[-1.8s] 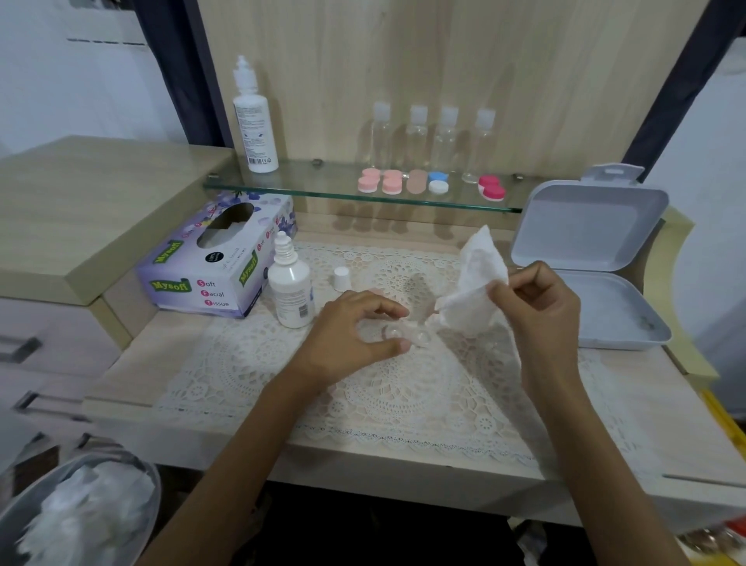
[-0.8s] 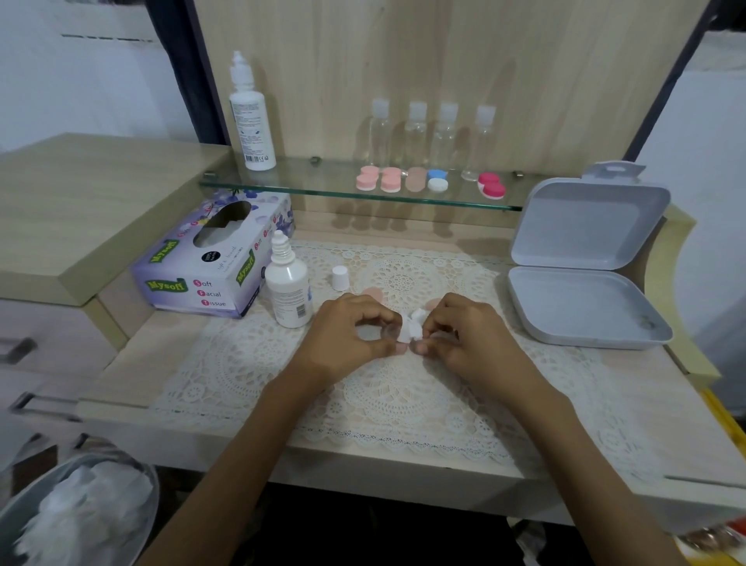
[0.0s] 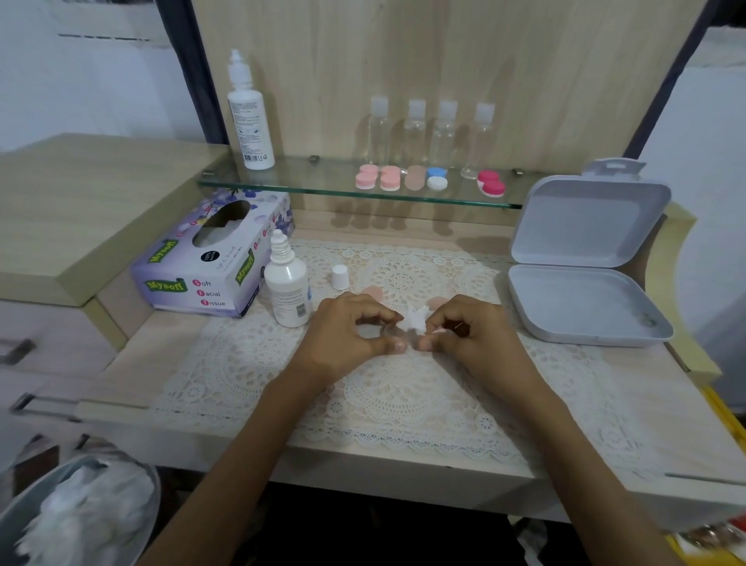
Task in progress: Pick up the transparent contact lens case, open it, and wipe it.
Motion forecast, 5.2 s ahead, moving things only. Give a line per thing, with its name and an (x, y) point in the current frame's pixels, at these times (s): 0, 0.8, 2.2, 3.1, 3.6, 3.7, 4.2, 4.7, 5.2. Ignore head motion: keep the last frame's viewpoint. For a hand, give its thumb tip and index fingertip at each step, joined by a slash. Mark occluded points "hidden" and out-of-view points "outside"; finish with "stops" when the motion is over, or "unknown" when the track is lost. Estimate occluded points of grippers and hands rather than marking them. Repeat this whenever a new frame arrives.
white tissue: (416, 320) (425, 320) (424, 309) (431, 319) (443, 305) (442, 310) (424, 316) stops
right hand: (414, 343)/(424, 337) (427, 328)/(421, 315) (418, 347)/(426, 316) (420, 349)/(432, 339) (444, 316)/(445, 316) (440, 318)/(439, 319) (417, 340)/(413, 333) (410, 342)/(416, 329) (415, 342)/(417, 336)

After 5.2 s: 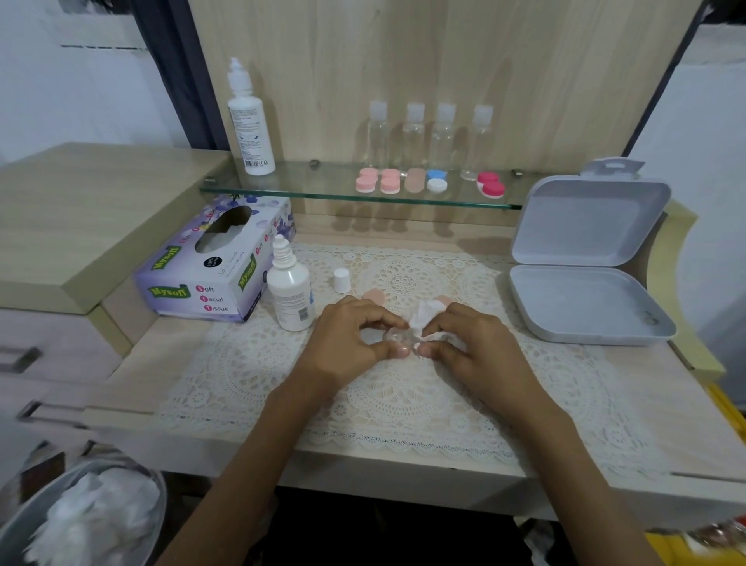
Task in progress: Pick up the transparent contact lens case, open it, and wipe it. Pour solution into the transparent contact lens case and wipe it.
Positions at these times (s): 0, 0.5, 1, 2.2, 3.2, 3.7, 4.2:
white tissue: (428, 320) (449, 299) (450, 280) (16, 525) hidden hidden hidden
left hand: (410, 349)/(410, 323) (411, 346)/(410, 320) (411, 345)/(411, 316) outside outside/(1, 420) (279, 315)/(258, 268) (323, 307)/(307, 271)
right hand: (417, 344)/(419, 338) (434, 325)/(438, 324) (449, 307)/(450, 295) (44, 514)/(30, 517) outside (324, 348)/(307, 337) (408, 346)/(407, 323)

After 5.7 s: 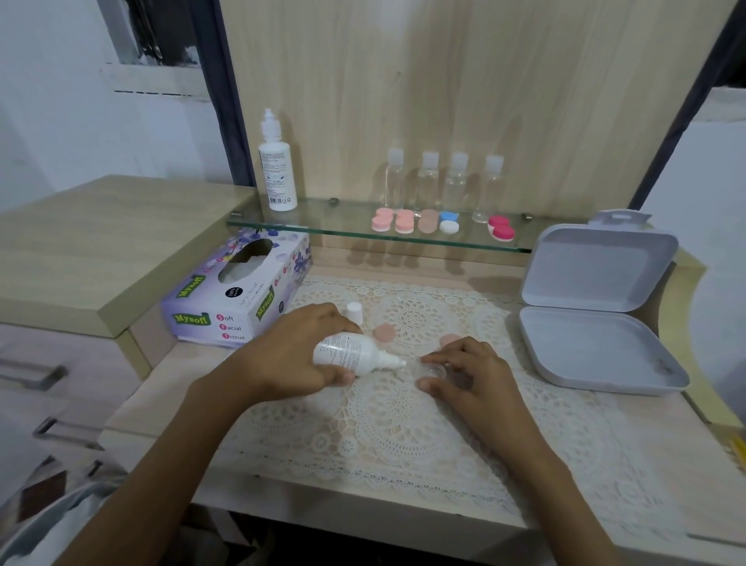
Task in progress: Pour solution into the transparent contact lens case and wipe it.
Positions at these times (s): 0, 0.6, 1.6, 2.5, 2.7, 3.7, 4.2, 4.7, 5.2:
small white solution bottle: (353, 354) (355, 351) (350, 346) (386, 347) (386, 348) (372, 353) (312, 323) (301, 319) (304, 321)
left hand: (358, 374)/(365, 331) (361, 371)/(370, 331) (362, 371)/(363, 324) (390, 368)/(403, 323) (390, 369)/(402, 326) (379, 375)/(386, 329) (336, 338)/(304, 303) (324, 331)/(288, 292) (358, 334)/(382, 315)

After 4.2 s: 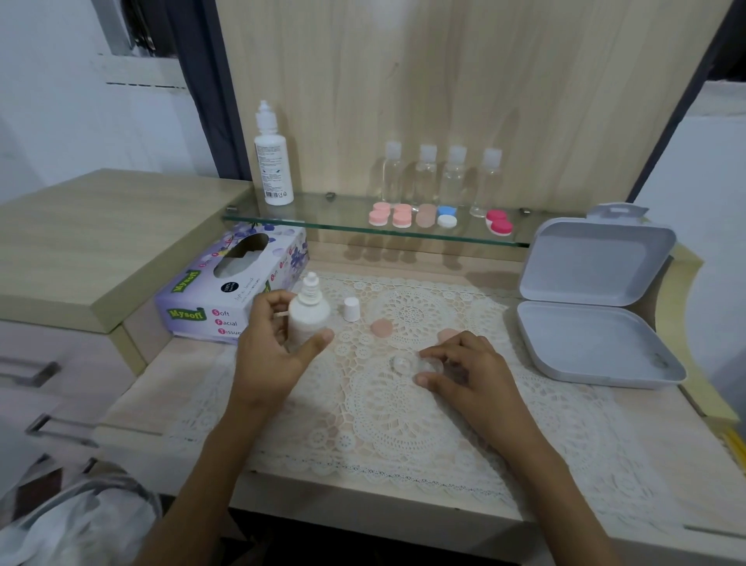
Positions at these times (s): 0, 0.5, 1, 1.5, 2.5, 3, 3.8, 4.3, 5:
pale pink lens case cap: (382, 328) (382, 328) (382, 328) (387, 331) (406, 363) stops
left hand: (333, 333)/(300, 297) (321, 326)/(285, 286) (356, 328)/(380, 310) (384, 334)/(396, 319) (417, 364)/(422, 354) (416, 360)/(423, 351) (421, 370)/(415, 350) (424, 373)/(413, 345) (422, 372)/(410, 352)

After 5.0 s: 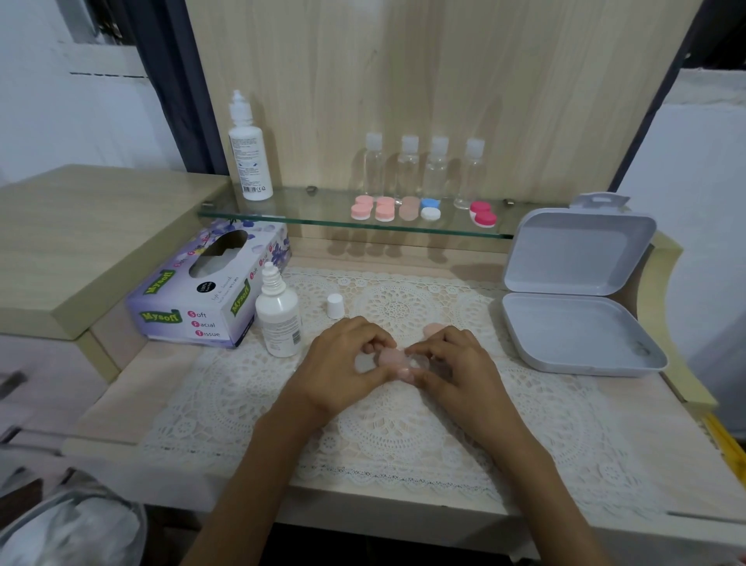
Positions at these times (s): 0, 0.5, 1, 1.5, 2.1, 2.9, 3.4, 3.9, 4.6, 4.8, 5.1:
pale pink lens case cap: (432, 330) (432, 330) (432, 330) (432, 337) (431, 344) (416, 358) stops
left hand: (408, 368)/(395, 349) (393, 363)/(405, 348) (400, 366)/(399, 350) stops
right hand: (394, 367)/(401, 347) (398, 369)/(402, 346) (399, 370)/(401, 346) (416, 352)/(410, 329) (435, 343)/(428, 336) (401, 364)/(413, 351) (414, 366)/(409, 350) (419, 367)/(406, 350) (403, 366)/(407, 351) (411, 371)/(401, 343) (406, 367)/(407, 352)

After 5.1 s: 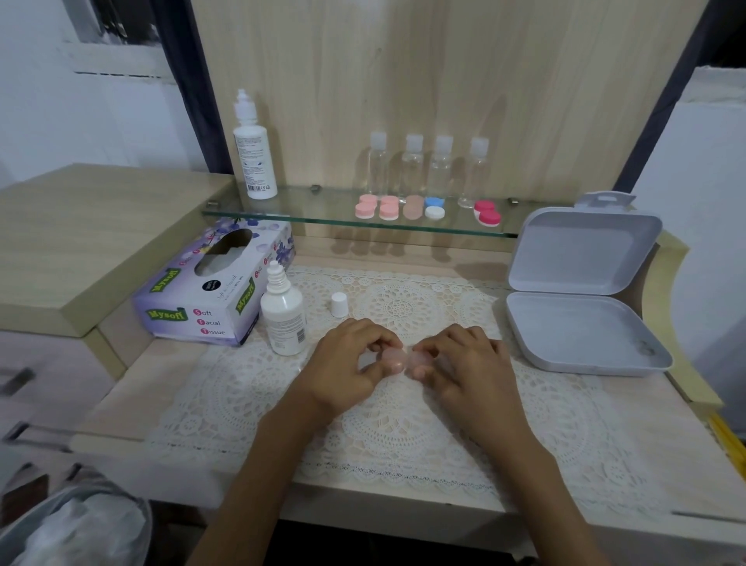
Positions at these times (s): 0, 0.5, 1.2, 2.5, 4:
transparent contact lens case: (407, 363) (407, 362) (410, 354) (454, 209) (455, 210)
pale pink lens case cap: (394, 356) (394, 355) (401, 345) hidden (454, 202)
pale pink lens case cap: (418, 359) (418, 359) (420, 360) hidden (456, 214)
hot pink contact lens case: (487, 214) (487, 214) (487, 214) hidden (422, 275)
left hand: (403, 363)/(402, 346) (404, 363)/(403, 346) (402, 356)/(399, 325) (395, 346)/(390, 306) (396, 347)/(389, 304)
right hand: (410, 366)/(411, 350) (412, 364)/(408, 347) (417, 360)/(417, 350) (456, 210)/(466, 215) (433, 284)/(420, 264)

